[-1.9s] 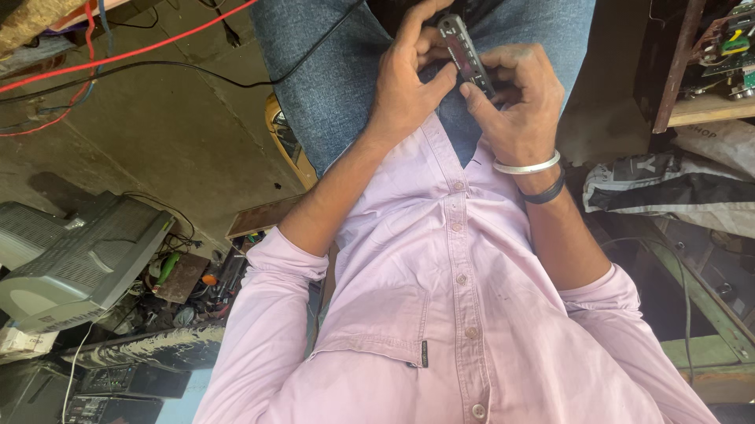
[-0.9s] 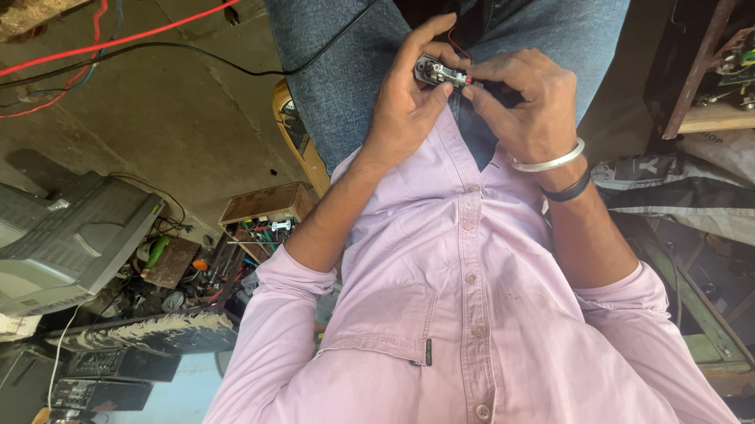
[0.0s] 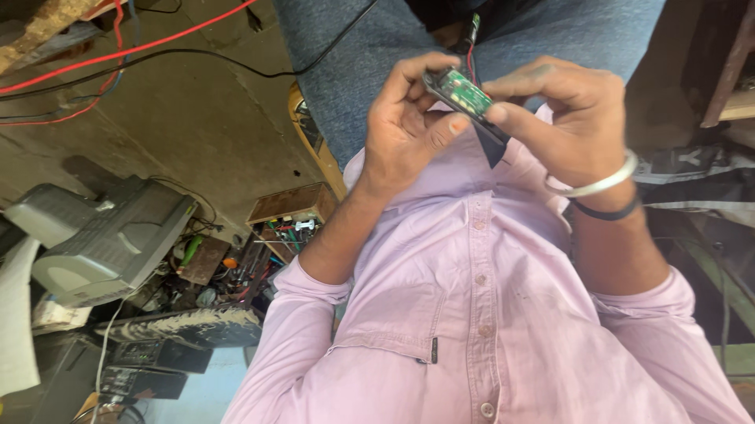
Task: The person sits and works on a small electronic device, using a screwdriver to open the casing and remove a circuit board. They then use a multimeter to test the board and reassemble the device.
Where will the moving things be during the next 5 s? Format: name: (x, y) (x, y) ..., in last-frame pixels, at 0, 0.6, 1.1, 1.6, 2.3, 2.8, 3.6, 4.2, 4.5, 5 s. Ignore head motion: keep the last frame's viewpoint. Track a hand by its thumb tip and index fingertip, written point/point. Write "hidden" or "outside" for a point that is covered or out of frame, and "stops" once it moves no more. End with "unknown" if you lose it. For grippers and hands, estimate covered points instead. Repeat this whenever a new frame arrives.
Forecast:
black audio player module with green circuit board: (465, 99) (486, 209) (501, 235) (510, 226) (503, 216) (506, 226) (502, 227) (501, 226) (501, 228) (500, 221)
black and green battery with red lead: (474, 26) (521, 84) (513, 116) (585, 100) (581, 100) (559, 96) (540, 98) (545, 100) (550, 102) (557, 101)
left hand: (464, 124)/(446, 67) (473, 230)/(486, 189) (478, 256)/(479, 221) (477, 249)/(485, 212) (483, 238)/(479, 203) (487, 252)/(476, 198) (485, 256)/(470, 206) (487, 252)/(474, 200) (485, 253)/(473, 207) (483, 246)/(478, 201)
right hand: (493, 117)/(493, 93) (525, 196)/(515, 148) (548, 202)/(516, 177) (608, 201)/(584, 181) (601, 217)/(581, 187) (598, 192)/(571, 170) (584, 186)/(560, 163) (591, 194)/(567, 171) (602, 207)/(575, 178) (611, 212)/(582, 179)

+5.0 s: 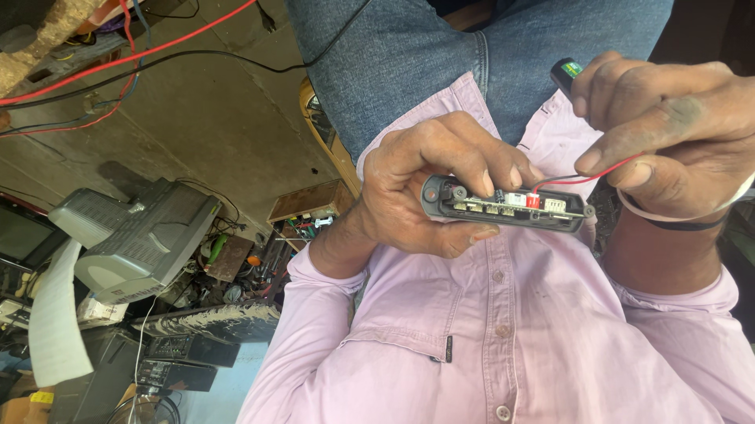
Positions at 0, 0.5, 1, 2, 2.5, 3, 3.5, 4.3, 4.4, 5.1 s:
black audio player module with green circuit board: (507, 205) (505, 193) (525, 195) (533, 176) (510, 176) (515, 168) (595, 230) (579, 266) (563, 270) (492, 267)
black and green battery with red lead: (567, 74) (571, 77) (591, 88) (588, 90) (581, 79) (570, 58) (495, 107) (540, 115) hidden hidden
left hand: (490, 232)/(483, 184) (479, 215)/(482, 180) (499, 207)/(493, 189) (501, 195)/(489, 191) (501, 205)/(486, 147) (530, 201)/(528, 148) (608, 211)/(593, 215) (609, 256)/(632, 218) (586, 280)/(616, 233) (525, 281)/(503, 223)
right hand: (629, 191)/(598, 158) (631, 198)/(599, 162) (619, 266)/(598, 216) (578, 287)/(571, 238) (537, 208)/(568, 167) (531, 174)/(556, 153) (568, 195)/(562, 180) (602, 237)/(558, 220) (559, 227)/(542, 220) (517, 260)/(500, 243)

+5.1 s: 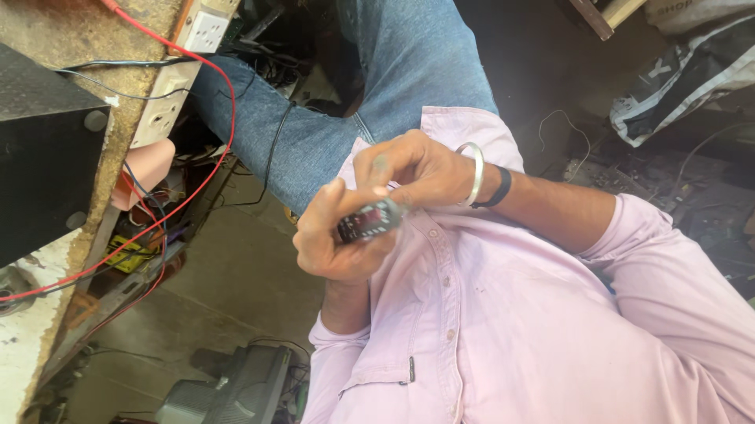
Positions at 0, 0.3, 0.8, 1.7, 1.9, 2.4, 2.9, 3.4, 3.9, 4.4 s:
black audio player module with green circuit board: (369, 220) (360, 173) (403, 120) (500, 102) (502, 115) (545, 137) outside outside outside outside
left hand: (400, 219)/(333, 179) (384, 174)/(344, 149) (423, 133)/(397, 108) (446, 59)/(446, 33) (371, 14)/outside outside outside outside outside outside
right hand: (388, 209)/(379, 206) (384, 183)/(380, 171) (431, 139)/(428, 129) (508, 130)/(506, 122) (509, 140)/(508, 132) (543, 164)/(543, 155) (658, 37)/(649, 32) outside outside outside

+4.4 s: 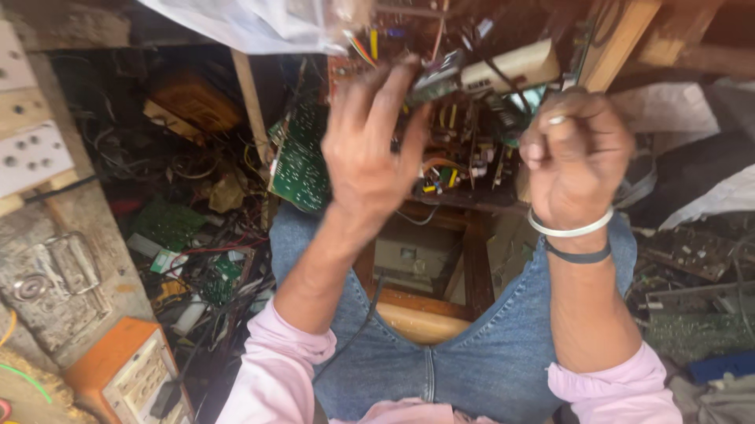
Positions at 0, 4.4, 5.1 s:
left hand: (418, 105)/(399, 66) (510, 154)/(536, 115) (488, 140)/(477, 125)
right hand: (556, 122)/(552, 124) (514, 350)/(507, 345) (513, 346)/(506, 341)

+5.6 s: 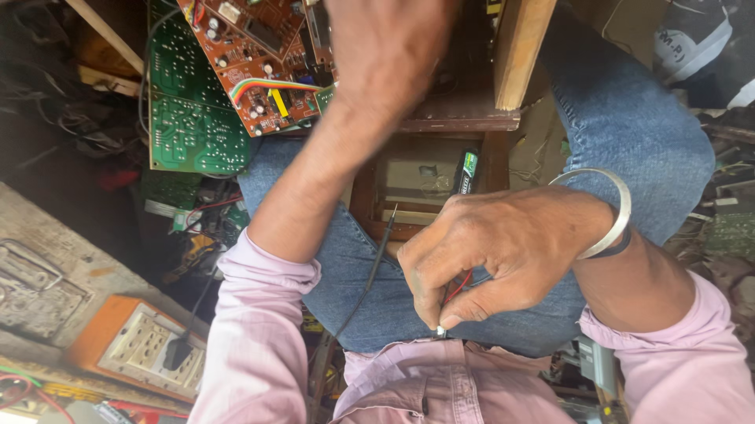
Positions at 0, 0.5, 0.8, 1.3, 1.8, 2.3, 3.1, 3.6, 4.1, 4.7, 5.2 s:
black and green battery with red lead: (466, 173) (476, 182) (461, 182) (467, 186) (456, 204) (439, 146) hidden hidden hidden hidden hidden
black music speakers module with green circuit board: hidden hidden hidden hidden hidden (471, 15) (457, 24) (489, 57) (485, 39) (496, 39) (506, 42)
left hand: (437, 10)/(439, 11) (470, 22)/(471, 0) (468, 21)/outside (469, 19)/(473, 0) (456, 31)/(458, 23) (356, 5)/outside (413, 56)/outside (454, 71)/(478, 9) (436, 63)/(450, 7) (447, 64)/(455, 8) (443, 77)/(447, 25)
right hand: (449, 334)/(444, 323) (462, 345)/(456, 334) (459, 338)/(453, 328) (466, 346)/(456, 334) (457, 359)/(451, 348) (535, 224)/(523, 198) (557, 64)/(562, 49) (496, 72)/(535, 39) (487, 76)/(520, 47) (497, 82)/(517, 64) (485, 89)/(495, 75)

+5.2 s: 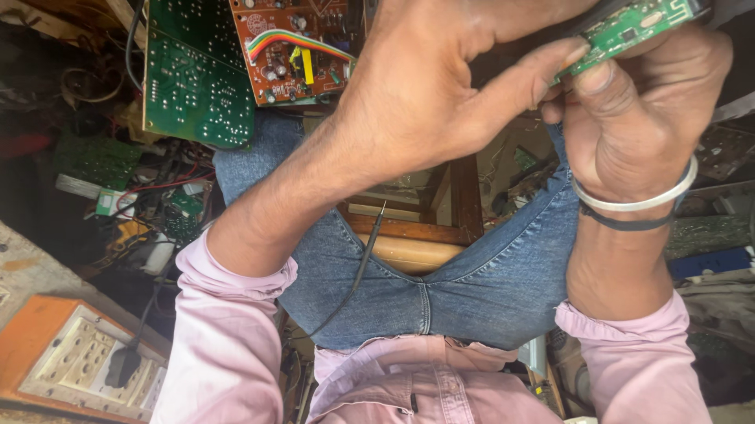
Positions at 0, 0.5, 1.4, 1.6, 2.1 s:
black music speakers module with green circuit board: (625, 32) (660, 75) (645, 156) (642, 145) (659, 85)
left hand: (552, 60)/(578, 2) (555, 109)/(616, 25) (524, 151)/(617, 112) (533, 149)/(621, 98) (552, 107)/(657, 32)
right hand: (586, 79)/(575, 68) (635, 89)/(654, 41) (646, 66)/outside (640, 59)/outside (620, 103)/(633, 36)

